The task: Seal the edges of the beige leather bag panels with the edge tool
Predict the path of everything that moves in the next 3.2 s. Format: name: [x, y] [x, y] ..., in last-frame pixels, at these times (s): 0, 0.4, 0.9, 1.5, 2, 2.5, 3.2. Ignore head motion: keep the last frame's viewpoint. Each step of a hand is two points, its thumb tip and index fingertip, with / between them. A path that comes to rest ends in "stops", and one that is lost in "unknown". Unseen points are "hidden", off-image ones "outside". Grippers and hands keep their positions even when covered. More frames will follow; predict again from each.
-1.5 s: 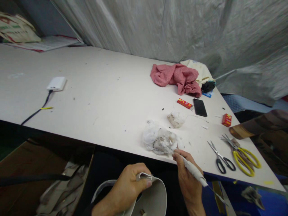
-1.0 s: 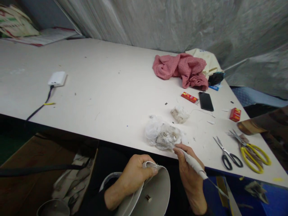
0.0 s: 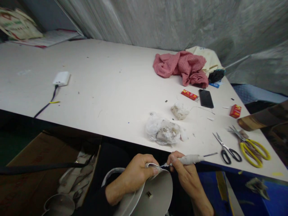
white-wrapped edge tool: [188, 160] [190, 177] [202, 162] [189, 155] [185, 163] [179, 161] [183, 196]
beige leather bag panel: [145, 192] [142, 190] [141, 185] [137, 186] [138, 190] [137, 192] [135, 195]
left hand: [160, 171]/[159, 174] [157, 170]/[156, 172] [150, 158]/[147, 159] [145, 155]/[142, 155] [148, 160]/[145, 160] [149, 159]/[146, 159] [146, 159]/[143, 159]
right hand: [171, 155]/[169, 167] [168, 167]/[165, 175] [186, 147]/[181, 146] [174, 142]/[173, 142] [166, 155]/[162, 163] [160, 153]/[157, 162] [158, 179]/[153, 173]

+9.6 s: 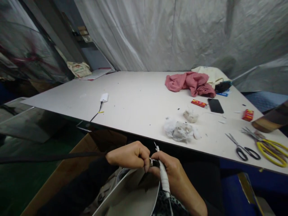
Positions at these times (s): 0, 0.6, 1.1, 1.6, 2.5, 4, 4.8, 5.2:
white-wrapped edge tool: [164, 175] [170, 170] [168, 165] [205, 153] [201, 139] [193, 152] [200, 141] [194, 141]
beige leather bag panel: [133, 193] [137, 179] [142, 172] [127, 150] [167, 161] [165, 164] [159, 158] [160, 161]
left hand: [144, 164]/[147, 177] [150, 155]/[160, 151] [156, 152]/[158, 150] [138, 125]/[135, 129] [171, 151]/[170, 153] [169, 154]/[167, 156] [162, 140]/[159, 144] [163, 144]/[161, 147]
right hand: [150, 169]/[149, 165] [155, 155]/[155, 157] [156, 151]/[156, 152] [194, 140]/[188, 136] [188, 131]/[187, 134] [179, 148]/[176, 155] [188, 133]/[187, 135] [182, 137]/[178, 142]

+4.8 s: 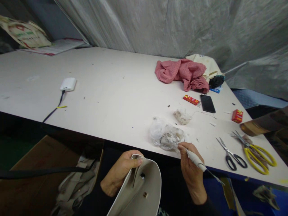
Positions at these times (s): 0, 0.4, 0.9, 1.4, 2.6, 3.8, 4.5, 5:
white-wrapped edge tool: [195, 159] [189, 164] [180, 166] [177, 177] [159, 209] [132, 194] outside outside
beige leather bag panel: [140, 189] [142, 195] [141, 199] [139, 199] hidden [93, 184] outside outside
left hand: [146, 160]/[142, 162] [148, 166]/[145, 166] [149, 168]/[146, 169] [149, 166]/[145, 166] unknown
right hand: [181, 147]/[178, 147] [173, 157]/[168, 163] [162, 161]/[159, 169] [156, 169]/[153, 173] [145, 192]/[143, 182] [122, 194]/[129, 190] outside outside

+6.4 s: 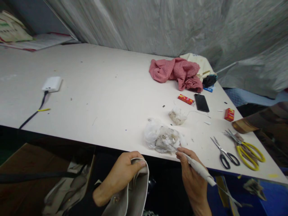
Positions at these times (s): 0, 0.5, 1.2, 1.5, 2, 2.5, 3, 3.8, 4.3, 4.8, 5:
white-wrapped edge tool: [198, 168] [192, 160] [183, 170] [179, 166] [183, 177] [200, 165] [194, 163] [175, 174] [174, 185] [193, 209] [173, 210]
beige leather bag panel: [131, 192] [139, 192] [136, 205] [136, 207] [134, 199] [132, 197] [125, 207] [128, 215] outside outside outside
left hand: [145, 161]/[145, 167] [150, 169]/[150, 171] [151, 177]/[152, 177] [151, 178]/[152, 178] [146, 173]/[144, 175] [143, 169]/[142, 171] [143, 173]/[140, 173] [146, 179]/[143, 179] [145, 179]/[143, 178] [144, 183]/[140, 183] [143, 187]/[140, 188]
right hand: [180, 153]/[177, 152] [175, 148]/[175, 148] [165, 164]/[163, 172] [163, 163]/[161, 173] [166, 168]/[161, 175] [183, 151]/[179, 151] [177, 151]/[175, 151] [157, 170]/[155, 180] [152, 178]/[150, 185] [173, 181]/[164, 174] [158, 186]/[155, 182]

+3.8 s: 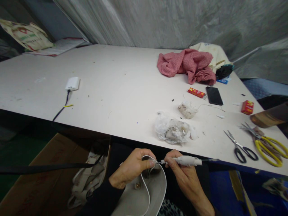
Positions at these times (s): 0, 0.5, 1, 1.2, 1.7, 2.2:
white-wrapped edge tool: [186, 161] [184, 170] [204, 190] [184, 190] [163, 186] [159, 192]
beige leather bag panel: [143, 192] [142, 194] [141, 204] [139, 211] outside outside
left hand: [157, 164]/[155, 164] [157, 164]/[154, 164] [156, 167]/[153, 167] [155, 170]/[153, 171] [152, 177]/[155, 180] [147, 185]/[152, 183]
right hand: [168, 157]/[166, 166] [164, 163]/[162, 169] [184, 166]/[175, 160] [169, 170]/[166, 166] [150, 184]/[157, 180] [148, 183]/[152, 183]

